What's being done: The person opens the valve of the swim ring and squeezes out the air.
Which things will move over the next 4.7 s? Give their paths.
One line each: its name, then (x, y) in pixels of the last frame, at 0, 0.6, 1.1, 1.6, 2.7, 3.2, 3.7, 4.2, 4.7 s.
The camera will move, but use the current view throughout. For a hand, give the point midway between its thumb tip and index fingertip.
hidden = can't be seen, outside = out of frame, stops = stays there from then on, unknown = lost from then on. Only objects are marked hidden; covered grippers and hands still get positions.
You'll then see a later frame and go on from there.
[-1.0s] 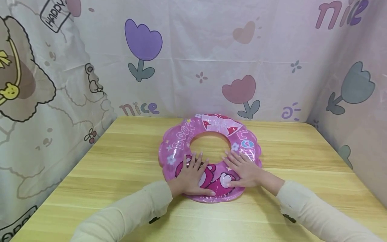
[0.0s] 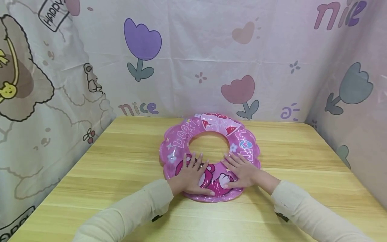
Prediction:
pink inflatable swim ring: (210, 156) (210, 156) (210, 156) (211, 157) (215, 159) (219, 159) (218, 160) stops

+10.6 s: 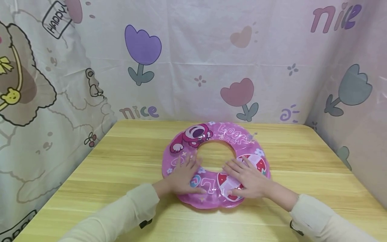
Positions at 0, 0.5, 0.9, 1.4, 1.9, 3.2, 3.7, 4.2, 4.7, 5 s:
left hand: (200, 174) (205, 181) (206, 183) unknown

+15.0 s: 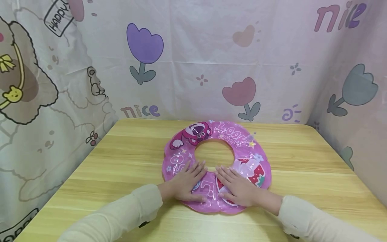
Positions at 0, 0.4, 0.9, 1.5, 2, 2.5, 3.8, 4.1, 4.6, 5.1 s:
pink inflatable swim ring: (216, 165) (216, 165) (213, 162) (212, 162) (212, 162) (211, 162) hidden (211, 160) (211, 159) (213, 162)

